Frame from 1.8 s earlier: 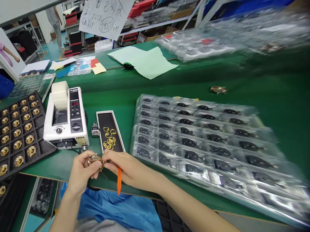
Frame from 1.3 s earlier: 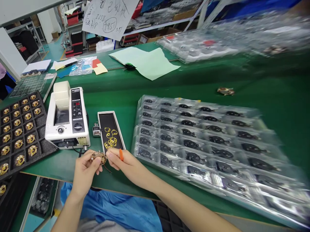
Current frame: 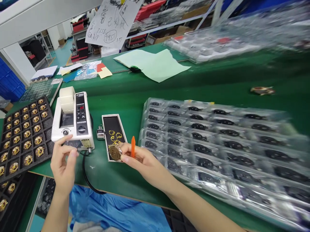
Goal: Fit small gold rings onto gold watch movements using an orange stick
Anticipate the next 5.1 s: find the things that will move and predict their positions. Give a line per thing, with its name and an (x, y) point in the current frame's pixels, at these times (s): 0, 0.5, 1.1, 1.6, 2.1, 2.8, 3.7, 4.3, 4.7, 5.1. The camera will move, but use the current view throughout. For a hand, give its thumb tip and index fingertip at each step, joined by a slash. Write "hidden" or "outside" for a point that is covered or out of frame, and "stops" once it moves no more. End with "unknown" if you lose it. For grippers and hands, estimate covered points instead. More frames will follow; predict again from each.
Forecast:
orange stick: (133, 148) (130, 143) (128, 149) (128, 148) (135, 152) (112, 98) (142, 148) (134, 156) (131, 157) (132, 167)
gold watch case: (115, 152) (121, 155) (120, 159) (118, 157) (116, 172) (111, 103) (121, 102) stops
gold watch case: (45, 115) (45, 115) (45, 115) (45, 115) (45, 115) (45, 115) (38, 111) (99, 155) (97, 156) (96, 156)
piece of clear tape: hidden (107, 154) (116, 164) (114, 158) hidden hidden hidden hidden hidden hidden
right hand: (118, 154)/(125, 161) (125, 154)/(122, 160) (124, 158)/(124, 165) (123, 157)/(123, 163) (123, 165)/(112, 166) (114, 102)/(115, 103) (130, 149)/(127, 165) (117, 156)/(107, 157) (116, 158)/(106, 161) (116, 168)/(106, 170)

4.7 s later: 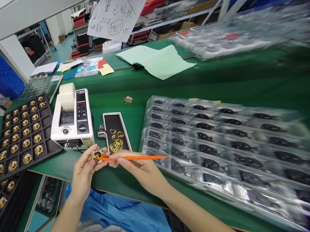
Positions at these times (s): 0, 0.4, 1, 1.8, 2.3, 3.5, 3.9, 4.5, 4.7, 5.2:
orange stick: (133, 158) (135, 168) (138, 162) (150, 154) (117, 168) (157, 149) (234, 100) (200, 99) (151, 140) (124, 150)
gold watch case: (98, 155) (97, 156) (102, 157) (99, 165) (102, 159) (98, 163) (94, 165) (100, 169) (107, 163) (106, 157)
round metal case back: hidden hidden hidden hidden hidden hidden hidden hidden (141, 134) (106, 154)
left hand: (95, 157)/(96, 145) (93, 157)/(95, 145) (100, 159)/(98, 144) (109, 163)/(103, 160) (110, 162)/(105, 150) (103, 166)/(100, 154) (97, 167)/(95, 156) (101, 169)/(101, 158) (106, 164)/(106, 151) (106, 160)/(104, 144)
right hand: (118, 158)/(107, 161) (118, 168)/(107, 171) (116, 157)/(109, 157) (148, 146)/(127, 156) (111, 159)/(107, 162) (150, 152)/(158, 166) (220, 107)/(212, 109) (195, 104)/(186, 108) (151, 135)/(140, 137) (108, 151)/(110, 158)

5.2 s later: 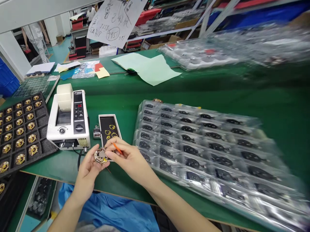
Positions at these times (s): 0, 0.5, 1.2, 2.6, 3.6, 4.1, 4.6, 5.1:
orange stick: (118, 150) (117, 152) (113, 153) (119, 172) (119, 179) (121, 171) (115, 171) (118, 161)
gold watch case: (101, 157) (101, 158) (101, 158) (98, 163) (98, 167) (97, 170) (92, 169) (91, 160)
left hand: (101, 160)/(99, 144) (104, 162)/(101, 145) (102, 162)/(102, 148) (100, 159)/(95, 161) (99, 165)/(102, 158) (100, 164)/(94, 166) (100, 167)/(94, 170) (92, 160)/(98, 155)
right hand: (104, 151)/(105, 157) (103, 154)/(106, 161) (104, 154)/(105, 159) (105, 163)/(100, 160) (106, 167)/(100, 164) (105, 159)/(105, 166) (99, 167)/(108, 179) (99, 156)/(105, 170)

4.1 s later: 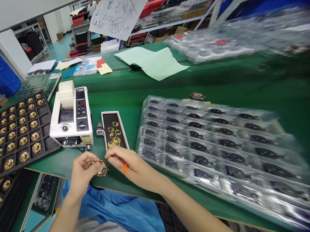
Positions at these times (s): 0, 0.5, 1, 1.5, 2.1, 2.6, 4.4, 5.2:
orange stick: (125, 168) (119, 168) (121, 158) (133, 154) (132, 149) (124, 152) (118, 95) (163, 148)
gold watch case: (100, 168) (95, 167) (94, 158) (107, 152) (114, 149) (113, 161) hidden (130, 95)
piece of clear tape: hidden hidden hidden hidden (88, 139) (112, 167) hidden hidden
left hand: (103, 161)/(97, 163) (103, 164)/(98, 167) (95, 157)/(101, 152) (85, 154)/(85, 147) (88, 145)/(90, 153) (107, 160)/(107, 171) (38, 146)/(39, 146) (40, 146)/(41, 145)
right hand: (109, 157)/(108, 163) (102, 164)/(112, 176) (102, 153)/(108, 167) (110, 153)/(115, 159) (122, 149)/(119, 153) (119, 159)/(117, 162) (113, 98)/(121, 100) (158, 133)/(146, 152)

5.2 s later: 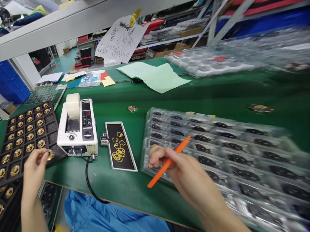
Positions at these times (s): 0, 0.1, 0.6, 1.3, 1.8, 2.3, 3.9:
orange stick: (169, 162) (157, 163) (129, 162) (141, 176) (128, 184) (147, 162) (147, 154)
gold watch case: (49, 155) (73, 164) (97, 159) (95, 161) (101, 162) (101, 168) (106, 165)
left hand: (47, 152)/(48, 152) (70, 159)/(67, 160) (96, 160)/(95, 149) (94, 161)/(92, 149) (102, 164)/(99, 151) (109, 167)/(104, 163) (111, 166)/(105, 155)
right hand: (163, 147)/(152, 165) (152, 150)/(137, 164) (120, 159)/(110, 162) (128, 172)/(116, 172) (114, 175)/(104, 174) (139, 158)/(127, 160) (127, 155)/(132, 165)

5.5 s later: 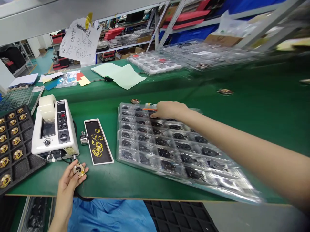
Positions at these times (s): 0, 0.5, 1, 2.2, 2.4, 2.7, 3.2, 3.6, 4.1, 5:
orange stick: hidden (151, 115) (125, 139) (96, 160) (95, 160) (95, 159) (94, 160) (90, 164) (91, 157) (99, 178)
gold watch case: (79, 170) (74, 174) (76, 175) (83, 170) (83, 169) (83, 169) (83, 170) (81, 169) (83, 169) (83, 173)
round metal case back: hidden hidden (115, 140) (84, 169) (84, 169) (84, 169) (84, 169) hidden hidden hidden
left hand: (77, 171)/(77, 160) (71, 179)/(71, 162) (74, 180)/(74, 163) (83, 176)/(79, 156) (83, 175)/(79, 157) (83, 175)/(80, 157) (83, 175)/(80, 158) (83, 169)/(81, 159) (84, 166)/(83, 160) (84, 169)/(83, 165)

